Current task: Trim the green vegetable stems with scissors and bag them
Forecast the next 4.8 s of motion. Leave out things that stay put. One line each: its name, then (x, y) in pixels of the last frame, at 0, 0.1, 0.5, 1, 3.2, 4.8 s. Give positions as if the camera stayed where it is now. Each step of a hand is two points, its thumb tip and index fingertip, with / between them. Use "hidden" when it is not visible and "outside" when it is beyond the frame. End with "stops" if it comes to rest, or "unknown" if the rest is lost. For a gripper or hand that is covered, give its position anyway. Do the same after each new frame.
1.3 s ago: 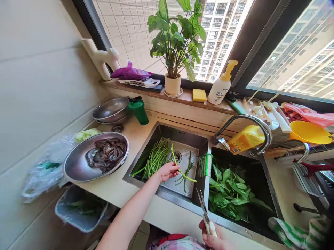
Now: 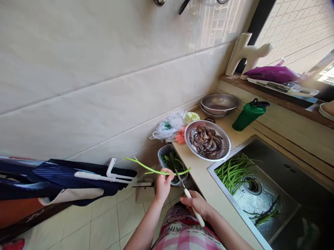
white-handled kitchen scissors: (187, 192) (187, 190) (180, 187) (177, 184) hidden (206, 200)
green vegetable stem: hidden hidden hidden hidden (257, 196) (175, 169)
left hand: (173, 173)/(171, 174) (171, 172)/(169, 171) (165, 169)/(161, 170) (167, 168)/(164, 170) (284, 214)/(273, 208) (194, 182)/(190, 180)
right hand: (181, 199)/(186, 200) (181, 197)/(185, 197) (175, 194)/(179, 195) (171, 188)/(175, 193) unknown

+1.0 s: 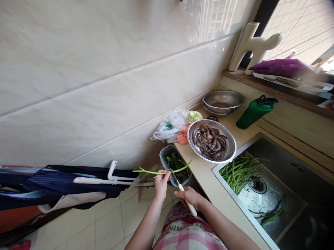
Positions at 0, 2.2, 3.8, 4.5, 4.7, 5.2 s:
white-handled kitchen scissors: (181, 187) hidden (212, 203) outside outside outside
green vegetable stem: hidden (263, 196) (178, 170) (240, 199) (257, 207) (257, 207)
left hand: (171, 171)/(167, 172) (294, 216)/(282, 210) (199, 185)/(196, 183) unknown

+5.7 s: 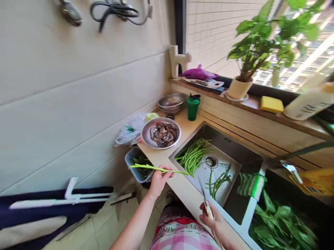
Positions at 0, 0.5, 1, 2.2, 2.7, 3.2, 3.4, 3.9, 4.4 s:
white-handled kitchen scissors: (208, 208) (149, 188) (140, 179) hidden hidden (242, 235) (226, 222) (163, 193) (146, 182)
green vegetable stem: (159, 169) (110, 193) (113, 176) (216, 182) hidden hidden hidden hidden hidden
green vegetable stem: hidden hidden hidden hidden hidden (202, 148) (179, 153) (125, 176) (112, 171)
left hand: (172, 171)/(170, 171) (128, 180)/(126, 182) (128, 169)/(127, 172) (222, 180)/(219, 178) (195, 157)/(192, 156) (201, 161)/(200, 160) (190, 162)/(188, 161) (133, 177)/(134, 176) (121, 171)/(121, 171)
right hand: (202, 216)/(202, 211) (144, 199)/(149, 196) (137, 186)/(140, 187) unknown

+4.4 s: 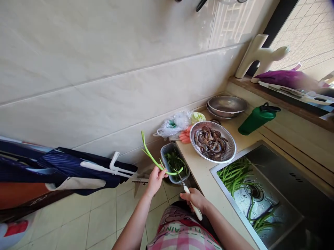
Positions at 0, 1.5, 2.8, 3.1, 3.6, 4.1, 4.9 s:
white-handled kitchen scissors: (186, 190) (213, 210) outside outside outside (185, 194) (198, 198)
green vegetable stem: (157, 165) (174, 165) hidden hidden hidden hidden hidden
green vegetable stem: hidden hidden hidden (278, 200) (201, 175) (157, 167) (171, 158)
left hand: (166, 169)/(165, 168) (185, 174)/(182, 172) (256, 186)/(249, 186) (286, 210)/(269, 204) (218, 191)/(210, 187) (170, 172)/(167, 171) (184, 176)/(182, 174)
right hand: (181, 194)/(185, 196) (208, 218)/(210, 217) outside outside outside (180, 201)/(183, 202) (192, 205)/(196, 205)

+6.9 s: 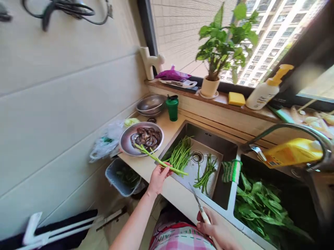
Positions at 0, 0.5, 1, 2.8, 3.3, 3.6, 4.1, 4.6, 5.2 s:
white-handled kitchen scissors: (203, 213) (138, 202) (128, 196) hidden hidden hidden (226, 214) (146, 203) (121, 196)
green vegetable stem: (161, 162) (98, 206) (88, 202) (202, 173) hidden hidden hidden hidden hidden
green vegetable stem: hidden hidden hidden hidden hidden hidden (176, 152) (104, 197) (87, 195)
left hand: (169, 167)/(168, 165) (111, 198)/(112, 196) (106, 192)/(106, 192) (206, 175)/(205, 174) (202, 168)/(205, 169) (187, 165)/(185, 164) (188, 160)/(184, 160) (123, 188)/(123, 187) (101, 187)/(101, 189)
right hand: (199, 226)/(200, 222) (133, 214)/(138, 210) (122, 204)/(127, 205) unknown

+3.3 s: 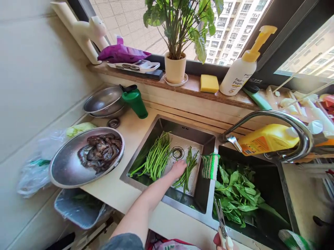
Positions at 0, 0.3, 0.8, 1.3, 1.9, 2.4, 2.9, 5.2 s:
white-handled kitchen scissors: hidden hidden (202, 232) outside (62, 248) (72, 240) (104, 235) hidden
green vegetable stem: hidden hidden (140, 165) outside outside outside (30, 248) hidden
left hand: (182, 168)/(184, 168) (164, 168)/(163, 166) (156, 174)/(153, 172) outside/(56, 242) (19, 249)/(28, 247) (35, 238)/(43, 237) (66, 236)/(67, 233) (158, 159)/(156, 158)

